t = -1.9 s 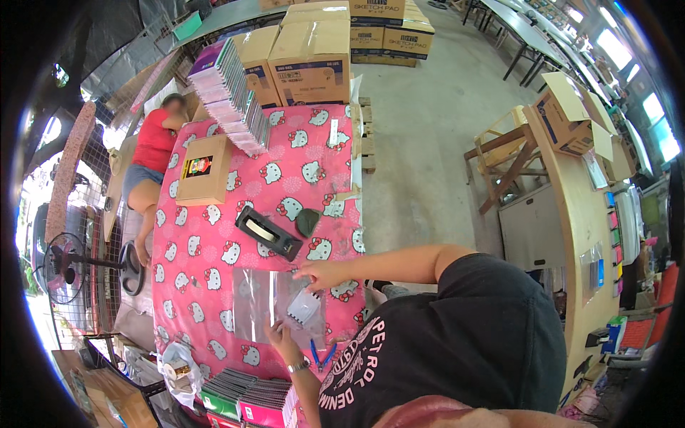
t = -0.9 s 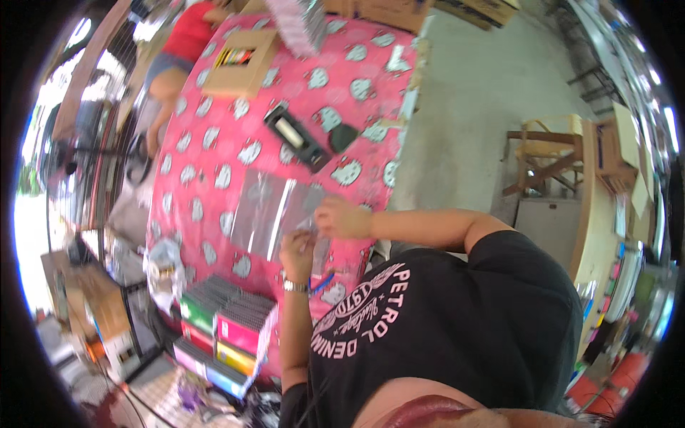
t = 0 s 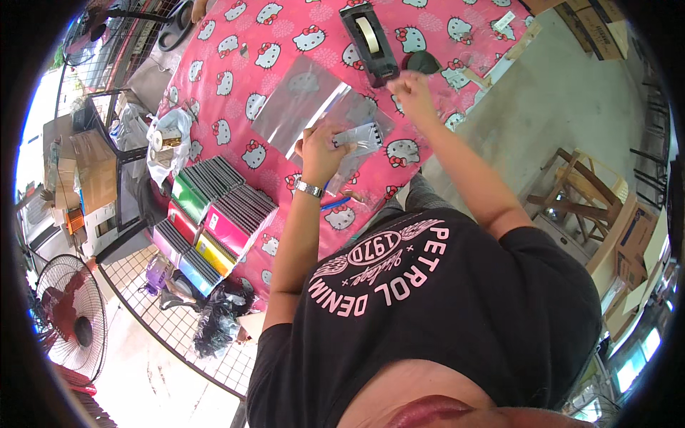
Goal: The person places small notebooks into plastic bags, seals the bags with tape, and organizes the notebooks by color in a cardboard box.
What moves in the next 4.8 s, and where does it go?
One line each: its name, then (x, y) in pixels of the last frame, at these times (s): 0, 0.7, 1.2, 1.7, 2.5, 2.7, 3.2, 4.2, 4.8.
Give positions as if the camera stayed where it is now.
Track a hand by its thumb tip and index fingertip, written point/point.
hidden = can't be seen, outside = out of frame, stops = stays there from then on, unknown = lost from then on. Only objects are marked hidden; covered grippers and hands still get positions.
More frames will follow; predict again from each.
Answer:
plastic-wrapped notebook pack with purple cover: (356, 139) (365, 140) (405, 68) outside stops
bundle of assorted-color spiral notebooks: hidden hidden hidden hidden (173, 239) (184, 219) (169, 216) (213, 246) (259, 217)
left hand: (352, 146)/(341, 132) (352, 147)/(346, 130) (353, 141)/(341, 122) (351, 174)/(349, 167) (171, 283)/(169, 282) (169, 239)/(166, 241) (174, 219)/(161, 228) (240, 270)/(248, 247) (315, 208)/(313, 194)
right hand: (390, 87)/(392, 91) (372, 130)/(382, 118) (419, 86)/(425, 46) outside (191, 225)/(189, 222) (186, 211)/(188, 195) (172, 210)/(172, 194) (214, 243)/(207, 223) (273, 206)/(261, 177)

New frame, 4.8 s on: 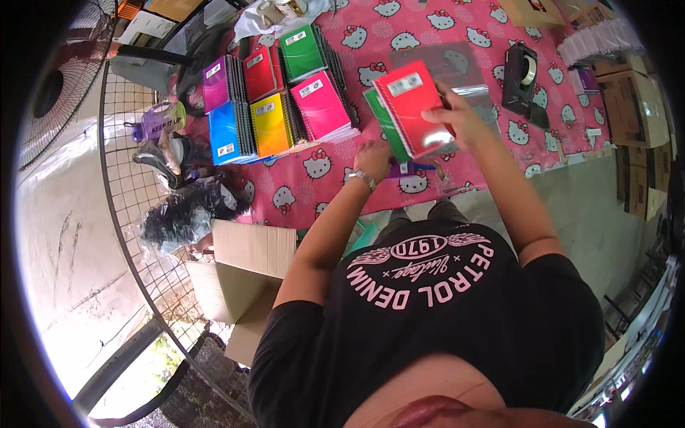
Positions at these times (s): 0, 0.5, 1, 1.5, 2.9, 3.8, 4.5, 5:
bundle of assorted-color spiral notebooks: (410, 110) (316, 182) (298, 189) (288, 203) (443, 105) (450, 111) (442, 118) (441, 119)
left hand: (386, 161)/(390, 148) (300, 194)/(300, 180) (282, 197)/(289, 184) (276, 208)/(278, 199) (415, 113)/(421, 100) (443, 139)/(425, 94) (443, 137)/(434, 107) (437, 143)/(433, 111)
right hand: (420, 114)/(411, 87) (320, 107)/(339, 86) (325, 102)/(335, 81) (278, 123)/(282, 90) (477, 98)/(463, 91) (455, 130)/(460, 88) (447, 131)/(452, 102) (447, 137)/(453, 96)

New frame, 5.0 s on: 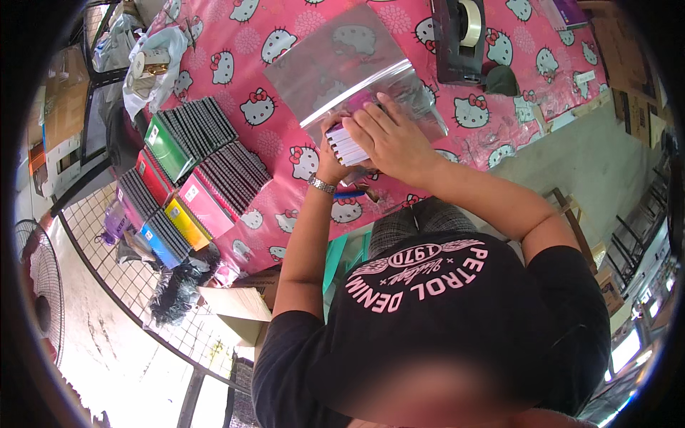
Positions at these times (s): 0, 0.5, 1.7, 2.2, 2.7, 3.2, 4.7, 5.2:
bundle of assorted-color spiral notebooks: (351, 139) (344, 90) (350, 86) (350, 86) (350, 86) (351, 90) (355, 76) (350, 77)
clear plastic wrapping sheet: (351, 86) (351, 86) (355, 104) (355, 100) (357, 97) (346, 92) (373, 76) (364, 79)
left hand: (366, 150)/(348, 115) (327, 103)/(323, 94) (328, 184)/(322, 177) (340, 158)/(333, 146) (334, 129)/(322, 112) (391, 130)/(371, 99) (337, 97)/(335, 92) (358, 106)/(337, 79)
right hand: (360, 166)/(351, 113) (360, 69)/(385, 69) (354, 164)/(355, 157) (348, 160)/(344, 152) (402, 61)/(395, 51) (324, 41)/(321, 36) (336, 135)/(337, 94) (467, 65)/(464, 72)

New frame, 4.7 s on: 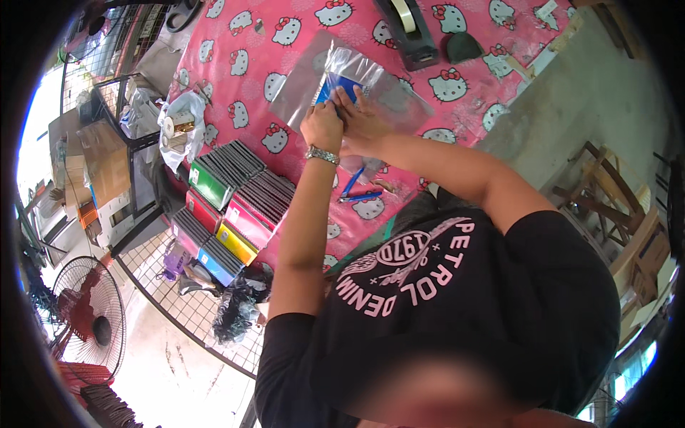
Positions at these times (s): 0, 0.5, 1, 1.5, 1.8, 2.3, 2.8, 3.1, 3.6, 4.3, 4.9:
bundle of assorted-color spiral notebooks: (338, 93) (336, 95) (331, 106) (332, 101) (327, 108) (363, 133) (365, 137) (364, 143) (359, 133) (365, 127) (367, 125)
clear plastic wrapping sheet: (342, 88) (339, 91) (328, 101) (329, 99) (329, 108) (363, 133) (363, 131) (363, 138) (357, 131) (365, 127) (367, 126)
left hand: (330, 114)/(328, 111) (351, 116)/(326, 100) (351, 121)/(334, 105) (353, 129)/(334, 108) (300, 107)/(302, 111) (323, 141)/(332, 126) (347, 133)/(352, 122) (351, 158)/(361, 143) (355, 143)/(346, 137) (352, 139)/(345, 120) (348, 133)/(337, 117)
right hand: (338, 145)/(328, 112) (421, 47)/(423, 54) (334, 106)/(337, 99) (339, 85)/(338, 69) (342, 122)/(345, 130) (391, 121)/(381, 110) (374, 130)/(365, 118) (389, 151)/(376, 141) (366, 132)/(370, 125) (415, 88)/(415, 88) (360, 119)/(365, 98)

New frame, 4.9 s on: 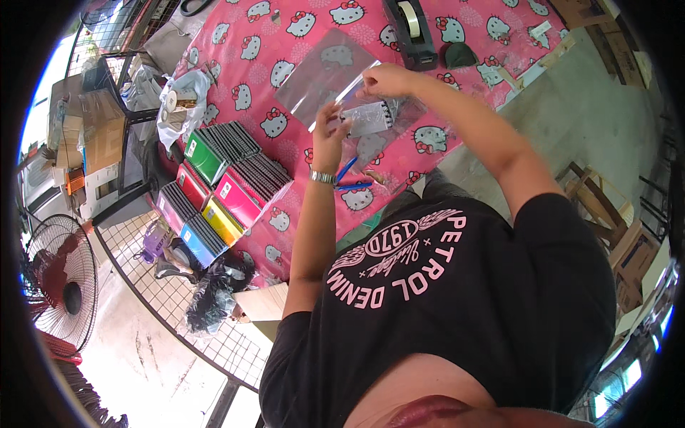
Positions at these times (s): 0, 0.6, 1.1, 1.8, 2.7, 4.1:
bundle of assorted-color spiral notebooks: (366, 118) (359, 130) (361, 133) (364, 145) (358, 136) (363, 137)
clear plastic wrapping sheet: (366, 118) (359, 128) (361, 133) (363, 141) (358, 136) (363, 137)
left hand: (347, 123)/(339, 108) (360, 153)/(343, 126) (317, 145)/(316, 129) (352, 156)/(356, 140) (351, 141)/(341, 135) (342, 138)/(347, 125)
right hand: (360, 111)/(367, 93) (387, 139)/(366, 102) (384, 113)/(375, 103) (385, 146)/(374, 136) (361, 109)/(370, 107) (378, 144)/(363, 115)

